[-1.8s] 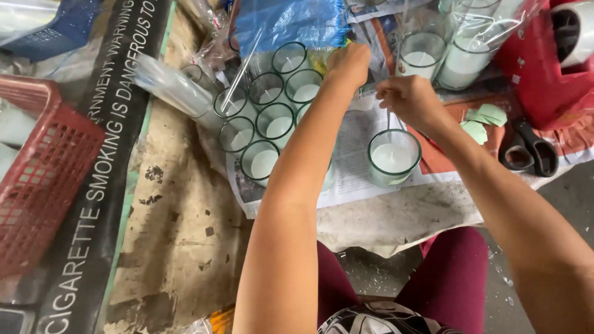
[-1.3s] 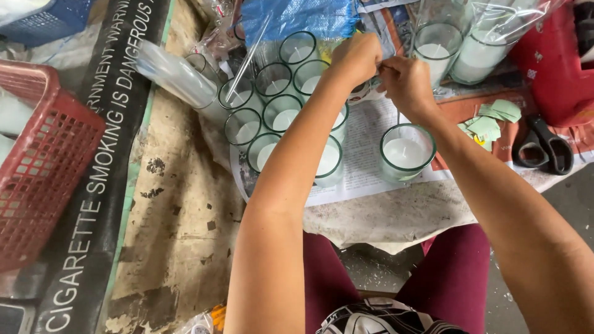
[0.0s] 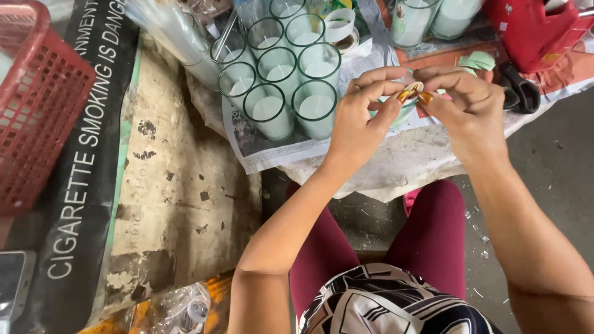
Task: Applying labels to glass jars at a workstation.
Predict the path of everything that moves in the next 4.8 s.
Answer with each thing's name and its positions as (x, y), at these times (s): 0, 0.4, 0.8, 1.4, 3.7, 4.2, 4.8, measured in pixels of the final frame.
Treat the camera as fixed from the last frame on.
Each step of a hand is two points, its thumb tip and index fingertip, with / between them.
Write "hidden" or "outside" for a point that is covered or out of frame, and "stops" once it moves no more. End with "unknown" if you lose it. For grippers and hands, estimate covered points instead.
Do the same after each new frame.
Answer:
glass candle jar: (401, 113) (392, 97) (394, 111) (394, 113) (403, 98) (403, 100) (510, 149)
small round picture sticker: (414, 89) (468, 90) (424, 97) (405, 102) (408, 115) (407, 118) hidden
left hand: (395, 102)/(410, 92) (405, 113)/(366, 61) (389, 83)/(404, 77) (391, 86)/(396, 82) (254, 8)/(242, 12) outside (364, 38)/(362, 33)
right hand: (428, 96)/(423, 90) (480, 96)/(479, 91) (435, 100)/(430, 105) (410, 103)/(420, 102) (452, 97)/(459, 77) (392, 129)/(431, 72) (489, 167)/(543, 122)

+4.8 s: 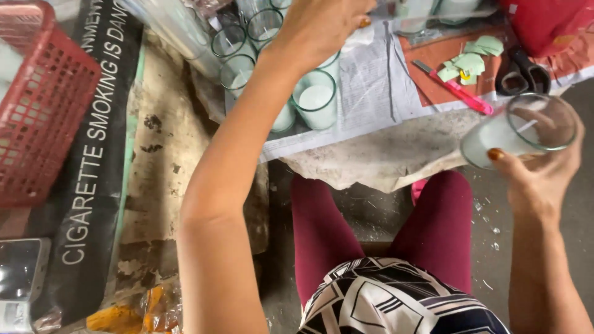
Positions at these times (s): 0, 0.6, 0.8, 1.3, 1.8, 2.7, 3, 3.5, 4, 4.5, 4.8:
glass candle jar: (518, 132) (548, 166) (545, 169) (537, 171) (537, 174) (498, 107) (412, 123) (421, 128) (420, 119) (420, 117) (417, 120)
small round picture sticker: hidden hidden hidden hidden hidden (511, 126) (398, 125) (405, 125) (402, 117) (403, 115) (397, 120)
clear plastic wrapping sheet: (418, 23) (399, 61) (380, 77) (376, 81) (390, 90) (379, 121) (378, 129) (383, 132) (397, 108) (403, 99) (397, 98)
left hand: (366, 20)/(363, 15) (373, 48)/(369, 11) (350, 79)/(355, 62) (386, 78)/(397, 61) (398, 56)/(396, 63) (353, 147)/(365, 140) (351, 164)/(363, 148) (397, 155)/(399, 166) (409, 130)/(398, 134) (407, 127)/(395, 127) (408, 126)/(402, 117)
right hand: (496, 151)/(553, 102) (526, 186)/(568, 149) (521, 184)/(577, 144) (516, 188)/(575, 147) (516, 193)/(572, 149) (482, 145)/(502, 78) (401, 147)/(386, 97) (411, 146)/(393, 99) (427, 127)/(401, 96) (460, 128)/(434, 93) (433, 125)/(432, 100)

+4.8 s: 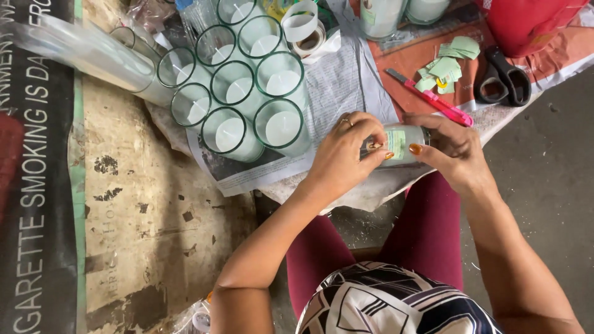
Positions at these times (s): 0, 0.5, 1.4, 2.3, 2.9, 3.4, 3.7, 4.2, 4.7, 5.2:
glass candle jar: (394, 146) (391, 144) (398, 143) (398, 141) (379, 105) (378, 110) (379, 112) (378, 116) (377, 117) (374, 128)
small round picture sticker: (373, 145) (376, 146) hidden hidden hidden hidden hidden hidden (361, 120) (359, 146)
clear plastic wrapping sheet: (371, 125) (370, 128) (373, 115) (357, 99) (346, 67) (347, 84) (348, 82) (341, 79) (341, 77) (334, 104)
left hand: (385, 153)/(378, 145) (349, 148)/(362, 135) (384, 155)/(403, 136) (364, 154)/(398, 134) (361, 139)/(376, 97) (365, 141)/(375, 97) (364, 143)/(375, 104) (364, 142)/(371, 106) (361, 148)/(364, 95) (347, 160)/(350, 159)
right hand: (412, 149)/(408, 121) (417, 141)/(411, 123) (420, 118)/(408, 114) (375, 74)/(373, 78) (359, 35)/(350, 35) (593, 23)/(581, 16) (403, 74)/(390, 69) (403, 99)/(377, 89) (396, 106)/(373, 94) (375, 137)/(351, 110)

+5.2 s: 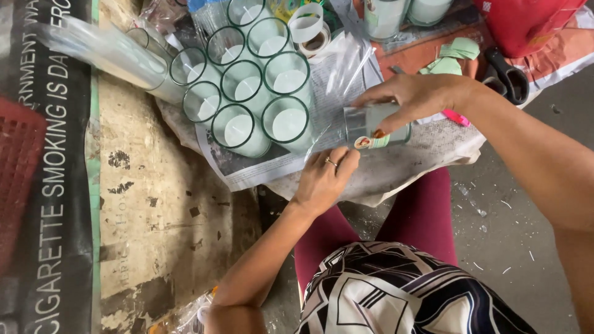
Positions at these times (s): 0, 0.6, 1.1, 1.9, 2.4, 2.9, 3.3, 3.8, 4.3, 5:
glass candle jar: (378, 125) (395, 122) (396, 123) (393, 121) (393, 119) (394, 117) (395, 111) (385, 115) (396, 119) (391, 125)
small round picture sticker: (363, 143) (378, 137) hidden hidden hidden hidden hidden hidden hidden (375, 131)
clear plastic wrapping sheet: (339, 102) (349, 113) (354, 102) (357, 90) (357, 82) (360, 84) (358, 83) (353, 82) (361, 86) (372, 101)
left hand: (351, 156)/(354, 155) (344, 161)/(358, 161) (380, 135)/(384, 145) (387, 122)/(392, 97) (387, 125)/(393, 100) (385, 120)/(392, 95) (386, 111)/(393, 89) (386, 107)/(400, 89) (383, 120)/(389, 93) (374, 68)/(380, 55)
right hand: (378, 134)/(355, 109) (398, 127)/(372, 99) (392, 117)/(365, 106) (420, 109)/(407, 90) outside (559, 19)/(567, 20) (555, 40)/(564, 41) (409, 113)/(409, 104) (399, 91)/(407, 70) (406, 141)/(402, 104)

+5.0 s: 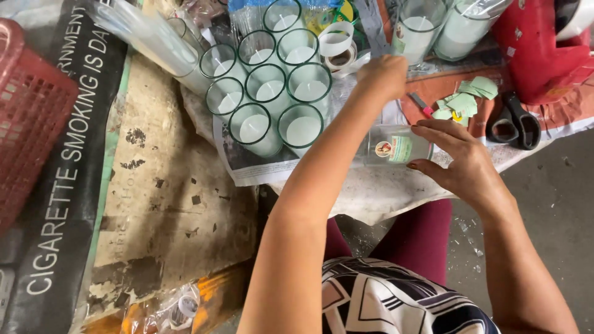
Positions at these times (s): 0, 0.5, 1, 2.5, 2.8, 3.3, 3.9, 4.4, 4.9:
glass candle jar: (399, 147) (400, 140) (402, 143) (411, 129) (411, 128) (408, 125) (405, 121) (400, 132) (399, 118)
small round picture sticker: (383, 149) (382, 136) (384, 146) hidden hidden hidden hidden hidden hidden
clear plastic wrapping sheet: (385, 121) (387, 124) (390, 142) (397, 131) (400, 132) (397, 131) (395, 127) (383, 156) (392, 137)
left hand: (392, 90)/(400, 79) (403, 93)/(403, 95) (406, 118)/(404, 120) (387, 168)/(403, 129) (386, 170)/(403, 128) (403, 175)/(407, 131) (403, 159)/(405, 138) (423, 115)/(400, 108) (400, 151)/(372, 103)
right hand: (411, 164)/(413, 128) (412, 157)/(414, 123) (417, 157)/(412, 126) outside/(593, 18) outside (536, 102)/(541, 106) (420, 129)/(441, 150) (424, 119)/(419, 133) (472, 97)/(472, 72)

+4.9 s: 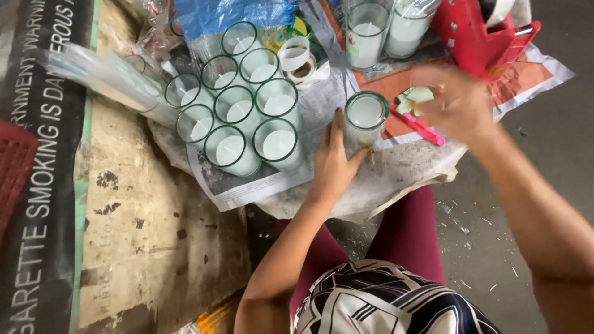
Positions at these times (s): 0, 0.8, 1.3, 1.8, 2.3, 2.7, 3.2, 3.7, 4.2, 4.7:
clear plastic wrapping sheet: (362, 139) (360, 143) (360, 143) (360, 143) (360, 143) (360, 141) (356, 130) (358, 126) (372, 128) (361, 103)
left hand: (373, 150)/(338, 111) (352, 159)/(329, 130) (351, 160)/(329, 133) (344, 149)/(327, 117) (350, 149)/(331, 105) (381, 151)/(340, 96) (377, 138)/(337, 86) (378, 135)/(325, 83) (378, 149)/(361, 106) (326, 105)/(324, 54)
right hand: (425, 91)/(420, 69) (541, 14)/(555, 10) (493, 77)/(506, 77) (422, 118)/(401, 115) (424, 131)/(404, 142) (406, 111)/(388, 121) (371, 119)/(370, 103) (344, 99)/(343, 94) (375, 100)/(364, 101) (361, 140)/(380, 74)

